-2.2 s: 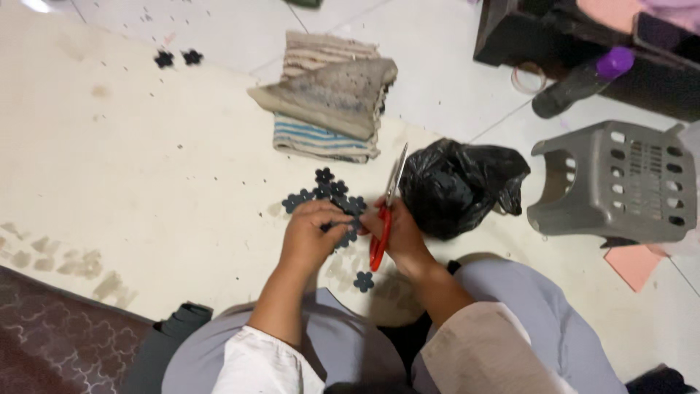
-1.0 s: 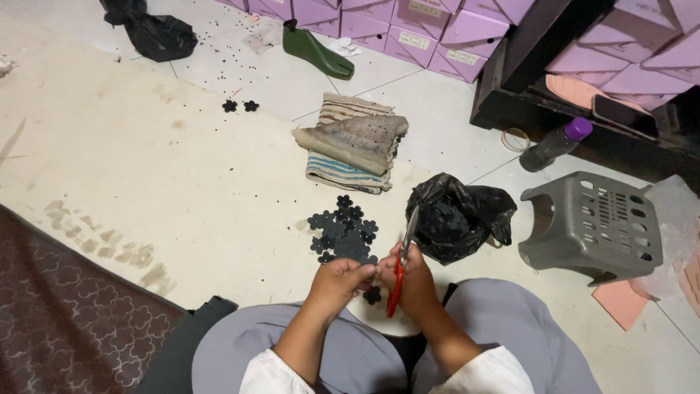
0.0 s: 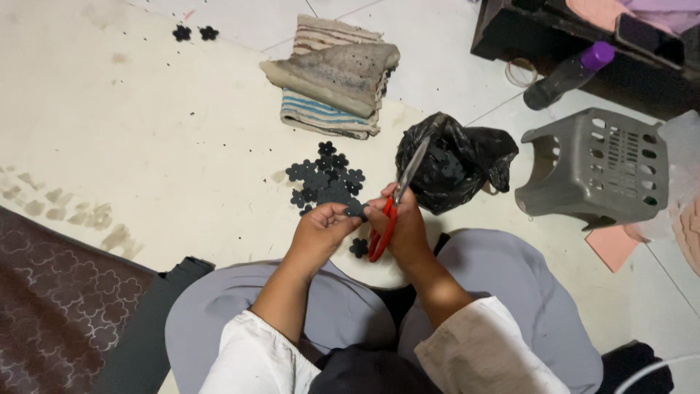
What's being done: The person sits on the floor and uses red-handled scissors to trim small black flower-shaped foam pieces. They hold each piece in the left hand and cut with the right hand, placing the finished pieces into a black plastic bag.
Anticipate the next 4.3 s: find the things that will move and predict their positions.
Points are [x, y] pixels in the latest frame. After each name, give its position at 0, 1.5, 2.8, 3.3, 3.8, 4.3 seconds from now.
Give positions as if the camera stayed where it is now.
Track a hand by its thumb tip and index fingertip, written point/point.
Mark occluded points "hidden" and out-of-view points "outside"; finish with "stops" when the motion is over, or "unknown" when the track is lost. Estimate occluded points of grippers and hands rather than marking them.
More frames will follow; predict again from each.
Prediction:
red-handled scissors: [395, 199] [392, 202] [368, 214] [377, 209] [385, 203] [392, 199]
black foam flower: [355, 211] [353, 212] [341, 214] [346, 217] [347, 212] [352, 212]
left hand: [354, 222]/[352, 215] [346, 221]/[350, 217] [335, 219]/[333, 210] [343, 223]/[340, 205] [341, 220]/[335, 202] [341, 206]/[339, 194]
right hand: [368, 210]/[384, 194] [364, 217]/[378, 196] [352, 230]/[360, 204] [355, 222]/[368, 200] [358, 215]/[374, 196] [362, 210]/[380, 193]

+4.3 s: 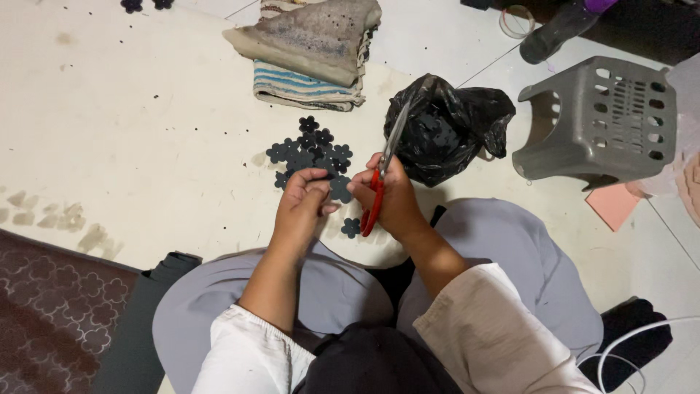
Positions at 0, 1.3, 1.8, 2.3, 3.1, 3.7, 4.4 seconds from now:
black foam flower: [340, 189] [341, 192] [337, 190] [341, 183] [330, 177] [336, 186] [337, 181]
left hand: [328, 183]/[325, 171] [334, 185]/[337, 183] [295, 166]/[313, 183] [318, 175]/[332, 190] [325, 181]/[329, 184] [324, 193]/[324, 180] [333, 189]/[334, 175]

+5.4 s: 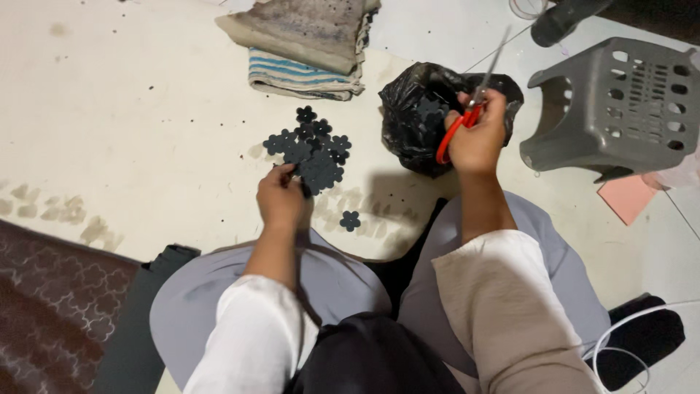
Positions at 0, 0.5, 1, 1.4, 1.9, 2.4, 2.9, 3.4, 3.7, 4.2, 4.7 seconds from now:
red-handled scissors: [474, 104] [458, 128] [365, 167] [370, 159] [371, 161] [371, 159] [368, 162] [359, 169] [416, 143] [471, 116] [402, 140]
black foam flower: hidden [297, 162] [329, 179] [330, 176] [330, 174] [330, 175] [328, 176] [333, 174] [368, 139] hidden hidden
black foam flower: hidden hidden hidden hidden hidden hidden hidden hidden hidden [290, 180] [317, 175]
left hand: [297, 171]/[294, 162] [309, 166]/[304, 161] [318, 184]/[328, 181] [320, 178]/[327, 176] [329, 181]/[317, 174] [311, 170]/[310, 172] [322, 173]/[326, 174] [320, 173]/[325, 168] [272, 154]/[282, 147] [306, 192]/[289, 178] [309, 170]/[312, 170]
right hand: [450, 111]/[475, 90] [431, 130]/[457, 110] [336, 186]/[354, 160] [346, 181]/[357, 161] [342, 177]/[359, 156] [341, 176]/[356, 157] [337, 180]/[353, 159] [332, 187]/[345, 164] [392, 146]/[403, 136] [437, 110]/[462, 105] [373, 151]/[390, 131]

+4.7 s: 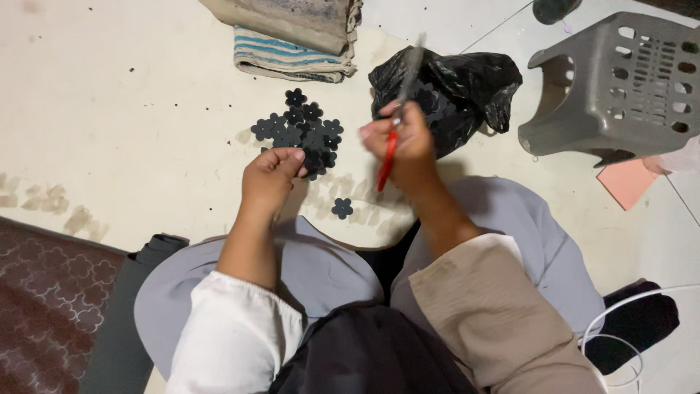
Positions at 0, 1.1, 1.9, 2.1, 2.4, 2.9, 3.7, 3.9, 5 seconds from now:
red-handled scissors: [396, 123] [374, 134] [433, 107] [389, 126] [351, 142] [369, 135] [369, 136] [369, 136] [378, 135]
black foam flower: [308, 161] [333, 150] hidden hidden hidden hidden hidden hidden hidden
black foam flower: hidden hidden [303, 135] [302, 135] [312, 158] [324, 150] stops
left hand: [300, 155]/[303, 155] [302, 140]/[311, 151] [307, 142]/[313, 129] [294, 128]/[302, 126] [305, 155]/[312, 154] [303, 150]/[313, 158] [314, 161]/[318, 151] [315, 161]/[317, 156] [306, 155]/[310, 157]
right hand: [366, 135]/[384, 113] [357, 137]/[364, 131] [403, 112]/[426, 93] [362, 137]/[381, 112] [323, 160]/[338, 135] [337, 151]/[356, 133] [333, 153]/[352, 134] [336, 154]/[355, 134] [346, 146]/[358, 133]

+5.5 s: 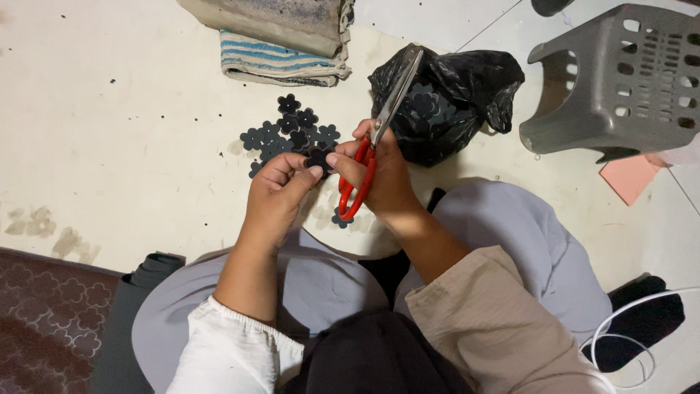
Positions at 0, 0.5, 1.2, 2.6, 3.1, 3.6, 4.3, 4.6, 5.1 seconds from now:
red-handled scissors: [373, 139] [357, 149] [451, 75] [390, 154] [370, 160] [368, 153] stops
black foam flower: hidden hidden [297, 161] [338, 180] [318, 178] [317, 164] [329, 168] [325, 174] [320, 161]
left hand: [315, 172]/[314, 167] [303, 160]/[298, 151] [300, 174]/[293, 157] [318, 179]/[320, 169] [290, 155]/[315, 170] [312, 162]/[315, 167] [316, 171]/[323, 162] [315, 174]/[322, 164] [318, 171]/[319, 175]
right hand: [333, 159]/[355, 134] [323, 168]/[342, 142] [430, 90]/[461, 64] [353, 175]/[371, 155] [334, 180]/[353, 157] [340, 173]/[354, 152] stops

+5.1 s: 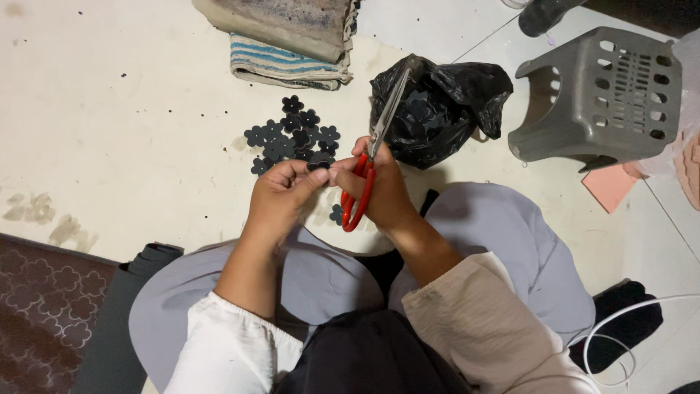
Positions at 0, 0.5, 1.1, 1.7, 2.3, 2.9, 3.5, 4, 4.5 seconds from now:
red-handled scissors: [371, 153] [373, 150] [373, 150] [440, 123] [434, 115] [357, 146] [360, 145] [369, 141] [373, 140]
black foam flower: hidden hidden hidden hidden [282, 153] [305, 163] [317, 161] stops
left hand: [318, 171]/[319, 175] [324, 174]/[320, 174] [295, 154]/[316, 152] [278, 162]/[278, 128] [285, 163]/[286, 144] [294, 171]/[289, 163] [317, 167]/[316, 168] [317, 164]/[320, 165] [305, 156]/[299, 150]
right hand: [336, 171]/[354, 153] [337, 165]/[356, 151] [335, 167]/[358, 151] [403, 121]/[432, 107] [403, 114]/[426, 99] [328, 164]/[342, 140] [331, 163]/[347, 145] [334, 152]/[354, 141] [338, 161]/[357, 140]

